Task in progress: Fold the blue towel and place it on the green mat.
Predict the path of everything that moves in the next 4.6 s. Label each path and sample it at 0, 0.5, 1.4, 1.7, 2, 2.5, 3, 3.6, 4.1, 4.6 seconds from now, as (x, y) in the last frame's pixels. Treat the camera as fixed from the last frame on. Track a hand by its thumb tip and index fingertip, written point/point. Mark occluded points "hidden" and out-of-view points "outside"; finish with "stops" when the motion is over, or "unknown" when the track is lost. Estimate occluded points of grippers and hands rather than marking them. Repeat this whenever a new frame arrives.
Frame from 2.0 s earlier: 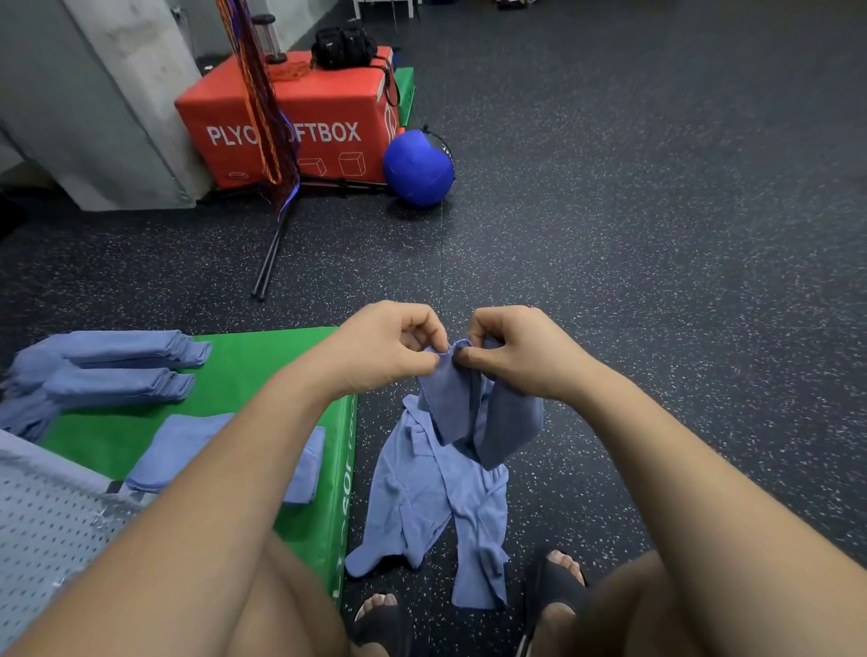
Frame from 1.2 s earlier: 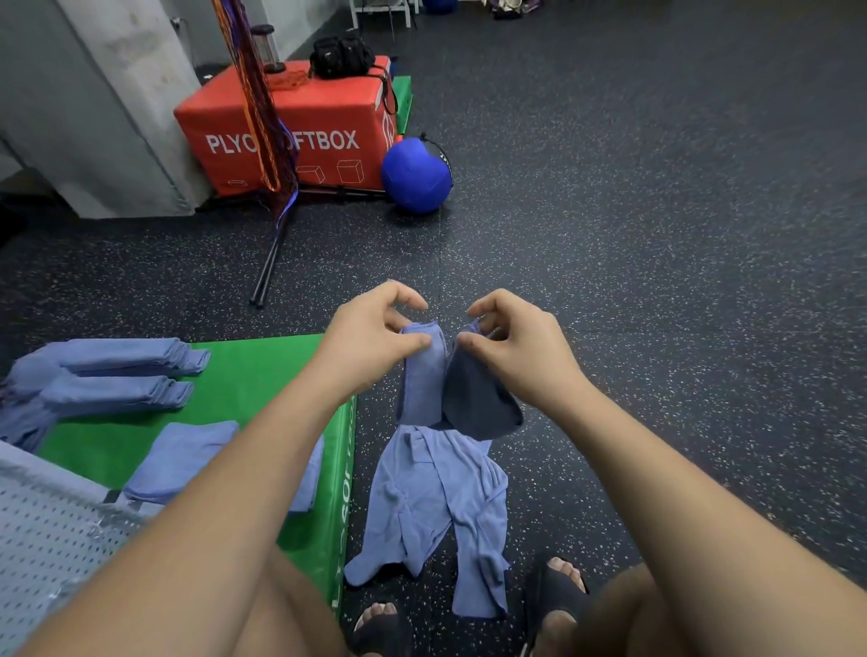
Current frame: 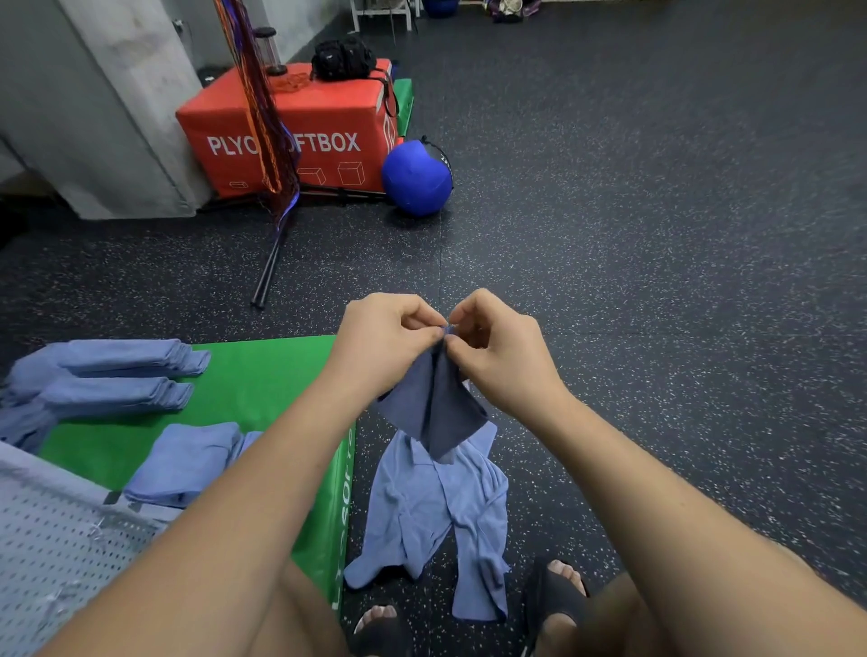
blue towel: (435, 398) (439, 390) (480, 381) (487, 373) (492, 363) (468, 353) (426, 409) (458, 398) (451, 395) (476, 369)
left hand: (436, 335)/(441, 329) (437, 329)/(442, 314) (435, 343)/(436, 329) (442, 352)/(453, 346) (443, 332)/(427, 349) (439, 329)/(425, 295) (448, 349)/(437, 313) (442, 335)/(438, 313) (447, 331)/(435, 316) (448, 380)/(430, 352)
right hand: (456, 341)/(457, 328) (453, 337)/(455, 335) (489, 310)/(507, 315) (497, 300)/(514, 304) (517, 288)/(533, 292) (524, 316)/(519, 286) (442, 336)/(445, 323) (459, 330)/(469, 328) (452, 343)/(459, 317) (500, 288)/(509, 289)

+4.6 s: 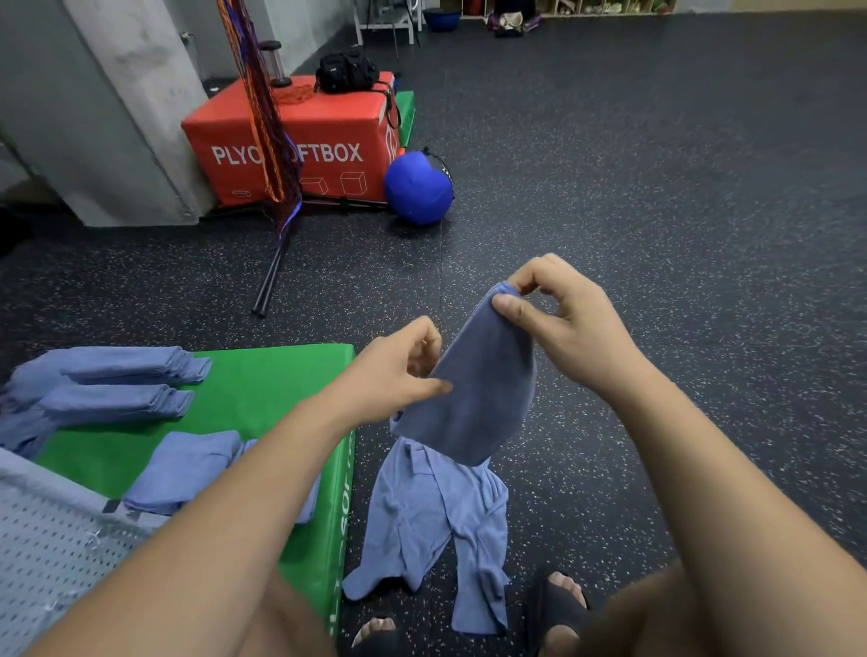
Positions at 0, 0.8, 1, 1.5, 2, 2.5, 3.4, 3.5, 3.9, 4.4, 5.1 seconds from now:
blue towel: (477, 379) (487, 329) (474, 342) (442, 377) (411, 340) (300, 371) (272, 464) (266, 453) (256, 461) (262, 454) (280, 460)
left hand: (450, 389)/(432, 361) (384, 314)/(378, 323) (398, 303)/(386, 316) (439, 323)/(444, 317) (419, 320)/(412, 298) (286, 344)/(295, 325) (281, 463)/(276, 451) (293, 491)/(288, 474) (272, 534)/(272, 524) (271, 506)/(269, 482) (316, 489)/(302, 452)
right hand: (501, 299)/(510, 300) (584, 265)/(592, 281) (558, 268)/(570, 285) (451, 310)/(462, 322) (448, 329)/(421, 308) (346, 376)/(349, 349) (296, 467)/(305, 462) (293, 466)/(304, 459) (288, 466)/(298, 460) (285, 459)/(294, 454) (331, 458)/(338, 455)

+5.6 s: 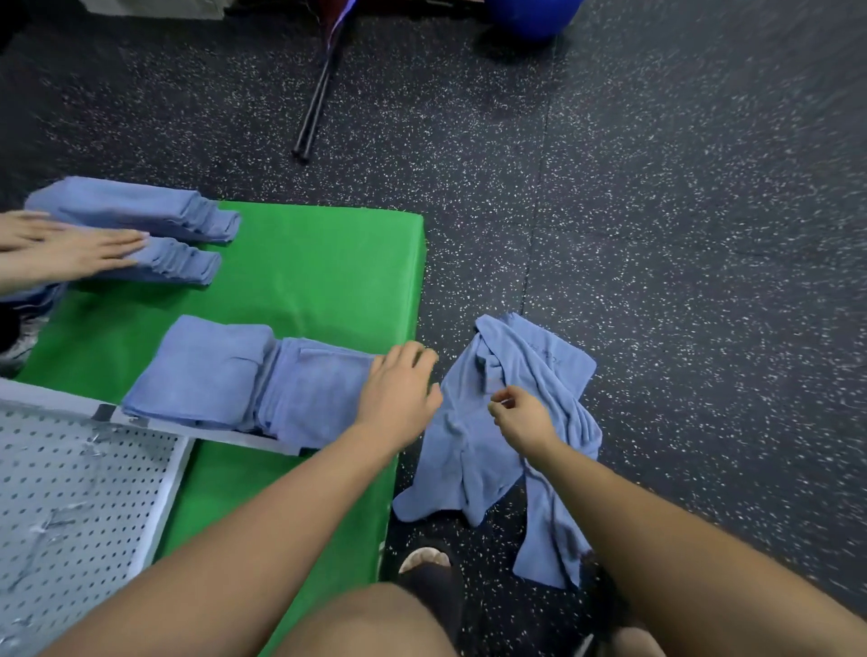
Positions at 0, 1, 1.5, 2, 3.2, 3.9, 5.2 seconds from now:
blue towel: (553, 400) (552, 418) (581, 355) (658, 336) (684, 392) (614, 373) (621, 385)
left hand: (435, 386)/(432, 364) (516, 442)/(504, 426) (607, 352)/(586, 339) (721, 253)/(725, 242) (846, 292)/(791, 294) (593, 258)/(578, 254) (629, 204)/(623, 215)
right hand: (493, 406)/(493, 406) (581, 431)/(573, 425) (627, 317)/(632, 308) (794, 300)/(796, 269) outside outside outside

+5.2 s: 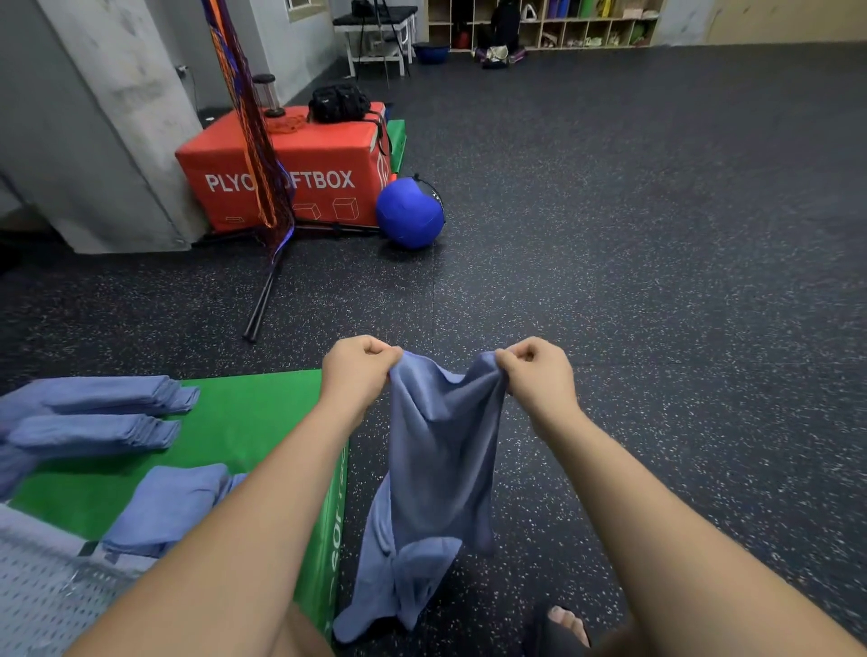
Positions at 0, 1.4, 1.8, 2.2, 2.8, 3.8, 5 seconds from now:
blue towel: (443, 447) (444, 436) (438, 435) (440, 418) (492, 428) (502, 423) (486, 407)
left hand: (399, 355)/(400, 359) (441, 345)/(442, 341) (438, 343)/(444, 331) (438, 348)/(430, 332) (482, 377)/(476, 367) (477, 400)/(474, 390) (445, 409)/(446, 398)
right hand: (501, 356)/(502, 363) (455, 350)/(443, 347) (458, 356)/(441, 343) (449, 348)/(453, 343) (493, 313)/(494, 317) (521, 304)/(522, 310) (483, 352)/(494, 350)

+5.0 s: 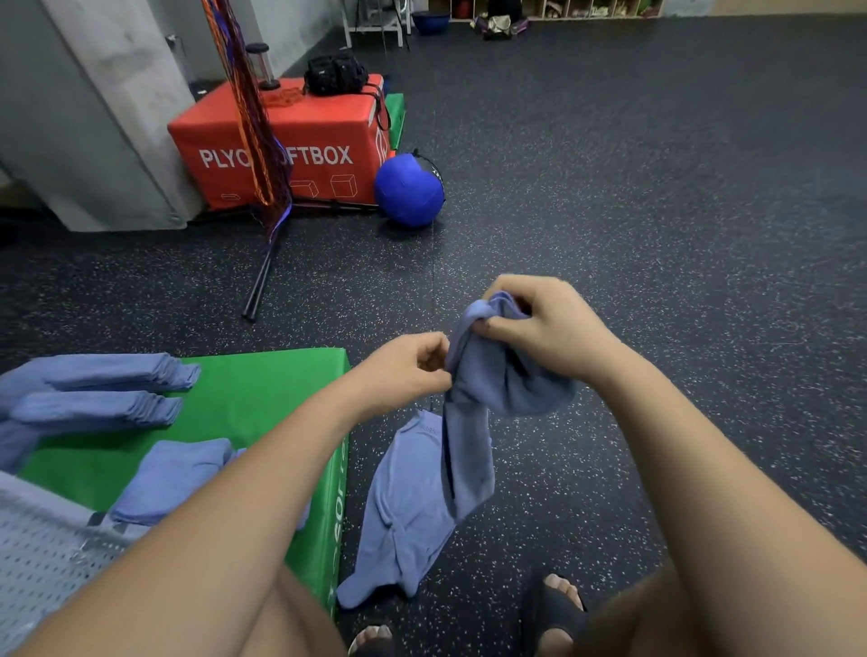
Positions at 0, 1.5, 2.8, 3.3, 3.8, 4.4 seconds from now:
blue towel: (488, 379) (477, 348) (464, 432) (463, 415) (470, 422) (468, 423)
left hand: (447, 382)/(448, 371) (416, 335)/(407, 327) (444, 365)/(435, 351) (439, 355)/(430, 348) stops
right hand: (485, 324)/(496, 322) (539, 309)/(551, 312) (440, 365)/(458, 362) (449, 361)/(468, 358) (443, 361)/(469, 361) (443, 349)/(468, 354)

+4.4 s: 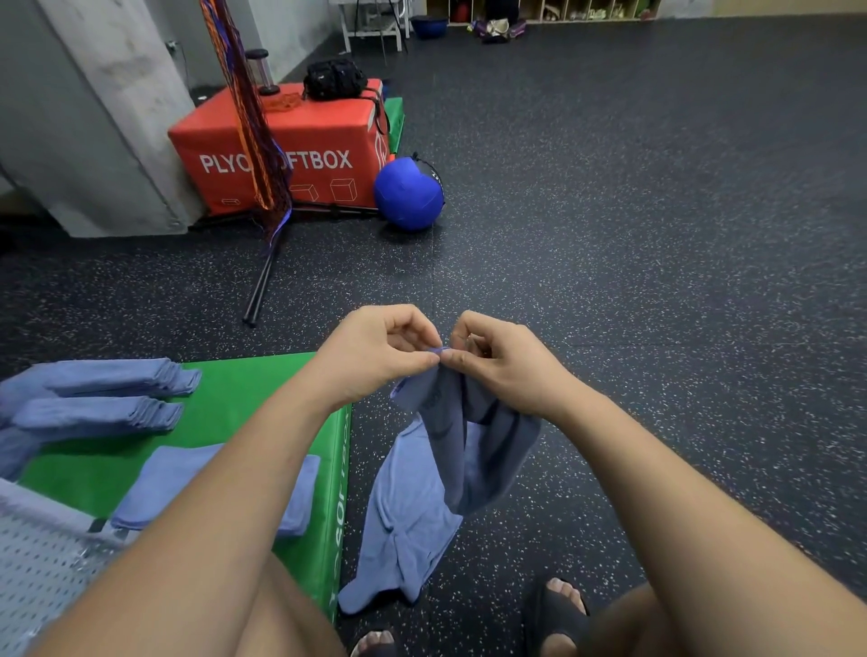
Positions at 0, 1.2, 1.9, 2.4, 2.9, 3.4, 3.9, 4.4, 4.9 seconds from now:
blue towel: (467, 427) (487, 435) (461, 422) (422, 397) (450, 408) (471, 383) (503, 389) (491, 377) (468, 375)
left hand: (434, 362)/(433, 349) (457, 384)/(464, 380) (440, 353)/(433, 332) (435, 338)/(428, 328) (450, 338)/(444, 320) (431, 357)/(428, 341) (452, 360)/(439, 349) (429, 348)/(421, 354) (428, 337)/(415, 324)
right hand: (442, 354)/(468, 358) (463, 368)/(476, 370) (455, 350)/(466, 360) (450, 352)/(453, 364) (450, 349)/(459, 343) (481, 331)/(499, 326) (491, 321)/(504, 316) (512, 310)/(518, 310) (524, 324)/(515, 313)

